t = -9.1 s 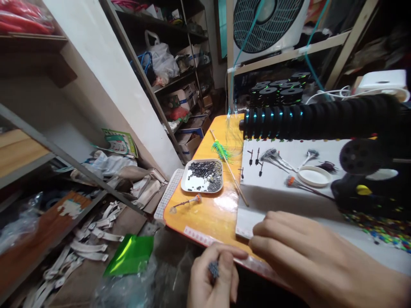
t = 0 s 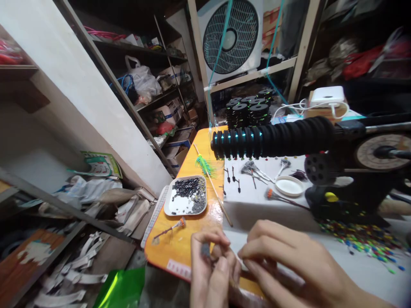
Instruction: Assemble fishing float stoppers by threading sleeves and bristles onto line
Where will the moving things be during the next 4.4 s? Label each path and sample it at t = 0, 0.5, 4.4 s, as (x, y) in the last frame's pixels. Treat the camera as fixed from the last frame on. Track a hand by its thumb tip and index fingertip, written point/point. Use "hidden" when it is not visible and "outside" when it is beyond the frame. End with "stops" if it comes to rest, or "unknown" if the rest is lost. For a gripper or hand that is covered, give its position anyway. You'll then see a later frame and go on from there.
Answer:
bunch of grey stoppers on wires: hidden (232, 248) (149, 260)
right hand: (254, 256)/(244, 275) (245, 243)/(238, 260) unknown

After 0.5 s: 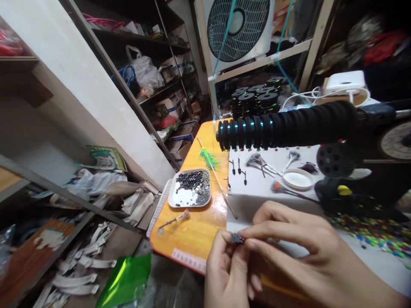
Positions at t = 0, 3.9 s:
bunch of grey stoppers on wires: (236, 240) (154, 250)
left hand: (246, 238)/(248, 252) (161, 251)/(173, 239)

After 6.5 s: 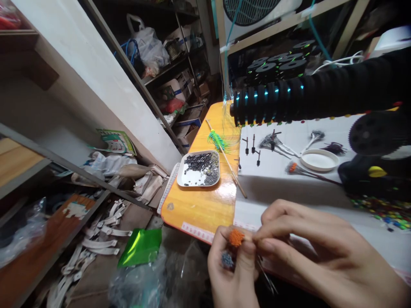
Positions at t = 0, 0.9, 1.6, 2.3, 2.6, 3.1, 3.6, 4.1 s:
bunch of grey stoppers on wires: (227, 260) (212, 259) (214, 258) (198, 254) (166, 236) (209, 224) (249, 236) (221, 231)
bunch of orange stoppers on wires: (237, 239) (222, 243) (224, 242) (208, 241) (172, 219) (210, 204) stops
left hand: (245, 234)/(249, 243) (233, 236)/(235, 247) (233, 234)/(237, 247) (216, 236)/(223, 253) (181, 211)/(186, 216) (211, 223)/(219, 224) (257, 232)/(257, 230) (240, 232)/(242, 239)
right hand: (260, 241)/(256, 254) (260, 233)/(257, 246) (260, 229)/(254, 242) (267, 243)/(269, 261) (270, 228)/(277, 246) (259, 226)/(257, 238) (259, 233)/(255, 241) (264, 235)/(262, 239)

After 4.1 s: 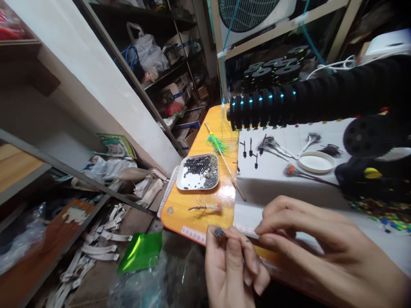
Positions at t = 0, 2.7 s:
bunch of grey stoppers on wires: (220, 234) (196, 196)
left hand: (238, 235)/(241, 243) (216, 192)/(213, 200)

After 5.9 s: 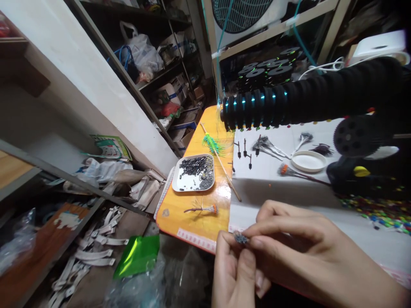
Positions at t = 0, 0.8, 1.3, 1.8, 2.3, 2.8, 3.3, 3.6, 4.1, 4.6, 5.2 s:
bunch of grey stoppers on wires: (241, 240) (217, 243) (219, 242) (202, 262) (211, 253) (218, 246) (235, 259) (220, 259) (211, 257) (225, 259) (176, 226)
bunch of orange stoppers on wires: (204, 210) (204, 210) (204, 210) (204, 210) (204, 210) (236, 233) (245, 240) (228, 237) (220, 237) (234, 238) (181, 213)
left hand: (250, 245)/(252, 256) (229, 243)/(235, 254) (233, 242)/(237, 253) (212, 252)/(220, 260) (202, 212)/(207, 204) (238, 231)/(238, 249) (258, 237)/(255, 256) (237, 236)/(241, 251) (226, 236)/(223, 240) (243, 237)/(246, 249) (185, 211)/(187, 216)
right hand: (249, 238)/(245, 257) (248, 220)/(251, 242) (246, 241)/(250, 237) (251, 250)/(250, 265) (255, 226)/(264, 249) (249, 235)/(244, 243) (250, 235)/(246, 243) (251, 240)/(244, 243) (254, 253)/(249, 236) (255, 237)/(242, 239) (259, 226)/(263, 244)

